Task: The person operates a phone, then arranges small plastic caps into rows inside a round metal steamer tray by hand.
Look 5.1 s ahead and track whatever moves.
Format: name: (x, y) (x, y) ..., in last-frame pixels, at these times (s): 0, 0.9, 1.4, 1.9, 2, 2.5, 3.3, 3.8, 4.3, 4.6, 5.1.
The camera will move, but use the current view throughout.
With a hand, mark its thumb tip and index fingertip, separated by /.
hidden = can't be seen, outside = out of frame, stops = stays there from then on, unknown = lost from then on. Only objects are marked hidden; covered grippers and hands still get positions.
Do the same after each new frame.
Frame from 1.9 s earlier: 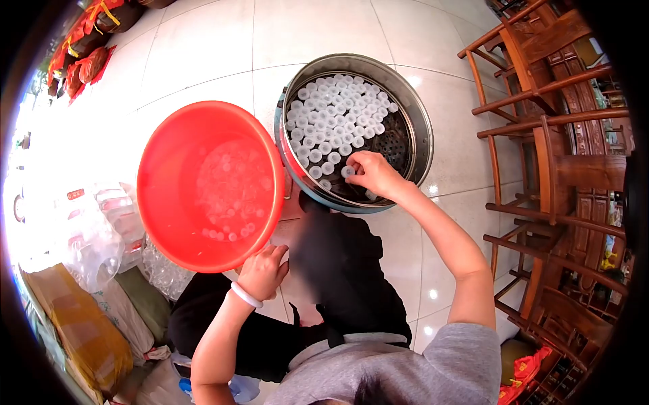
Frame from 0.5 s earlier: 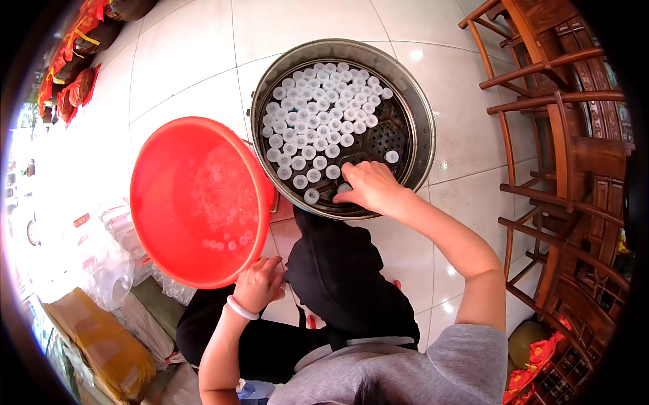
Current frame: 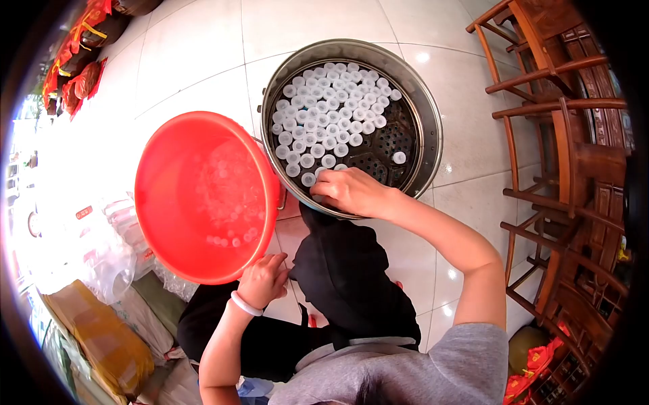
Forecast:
small translucent plastic cap: (343, 188) (327, 187) (340, 181) (319, 181) stops
small translucent plastic cap: (400, 158) (400, 158) (400, 158) (383, 166) (380, 167) (361, 176) (330, 181) stops
small translucent plastic cap: hidden hidden hidden (377, 197) (377, 197) (377, 197) (377, 197) (361, 172) (347, 172) (349, 172) (341, 173)
right hand: (327, 200)/(322, 193) (330, 196)/(330, 192) (347, 185)/(351, 171) (371, 165)/(378, 155) (391, 160)/(394, 147) (363, 185)/(368, 169) (346, 181)/(352, 174) (362, 180)/(362, 167) (348, 180)/(347, 167) stops

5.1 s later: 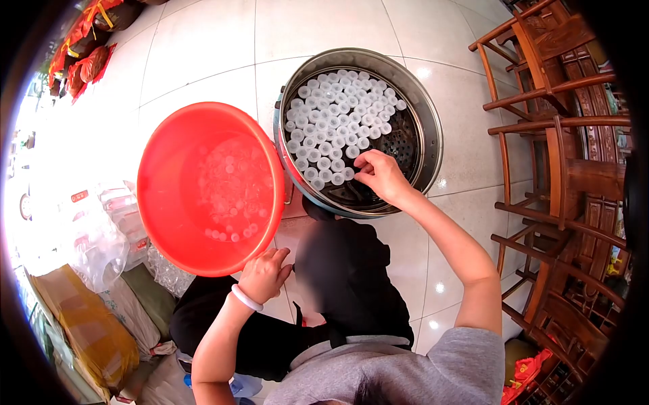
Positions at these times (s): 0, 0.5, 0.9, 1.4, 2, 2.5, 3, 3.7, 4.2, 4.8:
handful of plastic caps: hidden hidden hidden hidden hidden hidden (250, 225) (215, 195) (357, 113) (394, 149)
left hand: (284, 268)/(286, 255) (283, 268)/(285, 255) (285, 267)/(286, 254) (294, 278)/(289, 265) (288, 293)/(286, 281) (280, 295)/(279, 284) (285, 290)/(280, 280) (281, 289)/(281, 280) (286, 287)/(279, 276) (288, 285)/(283, 270)
right hand: (358, 176)/(357, 167) (371, 157)/(379, 148) (370, 147)/(376, 140) (313, 144)/(312, 136) (234, 206)/(237, 195) (211, 237)/(214, 227) (234, 242)/(241, 235) (205, 209)/(208, 203) (331, 126)/(331, 114) (388, 162)/(389, 145)

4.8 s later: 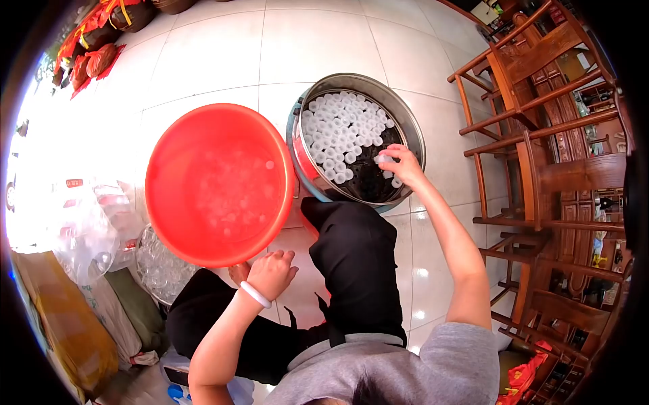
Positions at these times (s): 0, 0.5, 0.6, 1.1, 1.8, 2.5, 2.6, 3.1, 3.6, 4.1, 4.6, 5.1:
small translucent plastic cap: hidden hidden hidden (379, 160) (379, 160) (388, 137) (389, 136) (388, 137) hidden hidden hidden hidden
right hand: (381, 167)/(382, 154) (394, 144)/(402, 138) (394, 143)/(402, 137) (395, 137)/(395, 129) (387, 146)/(394, 145) (386, 144)/(394, 139) (386, 143)/(394, 138) (393, 152)/(398, 144) (386, 150)/(391, 142) (399, 132)/(397, 131) (399, 146)/(401, 139) (393, 145)/(400, 145)

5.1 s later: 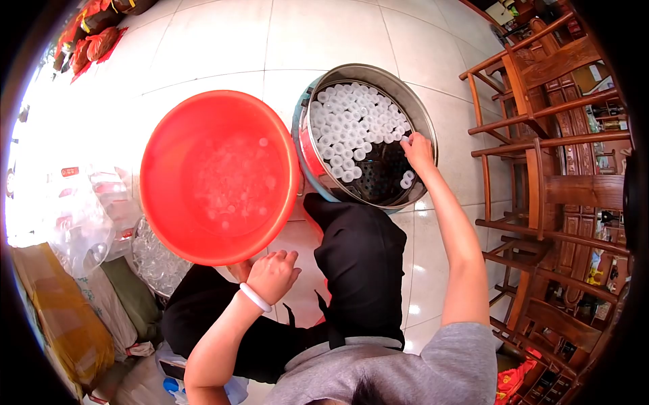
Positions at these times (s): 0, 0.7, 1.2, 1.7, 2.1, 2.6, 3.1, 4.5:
small translucent plastic cap: (409, 175) (409, 175) (409, 175) (406, 161) (404, 149) (404, 144) (405, 140) hidden
small translucent plastic cap: (406, 183) (406, 183) (406, 183) (406, 183) (406, 183) (406, 183) (406, 183) (401, 141)
right hand: (404, 143)/(411, 143) (397, 137)/(404, 138) (396, 139)/(400, 136) (403, 186)/(405, 175) (400, 152)/(404, 144) (400, 146)/(405, 139) (402, 157)/(413, 153) (395, 148)/(406, 149)

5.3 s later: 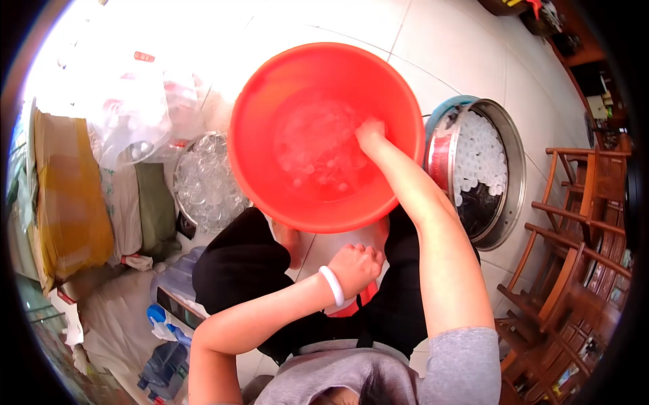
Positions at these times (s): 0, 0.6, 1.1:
handful of plastic caps: hidden (339, 176) (333, 133)
right hand: (365, 138)/(363, 131) (339, 180)/(335, 174) (322, 141)/(321, 137)

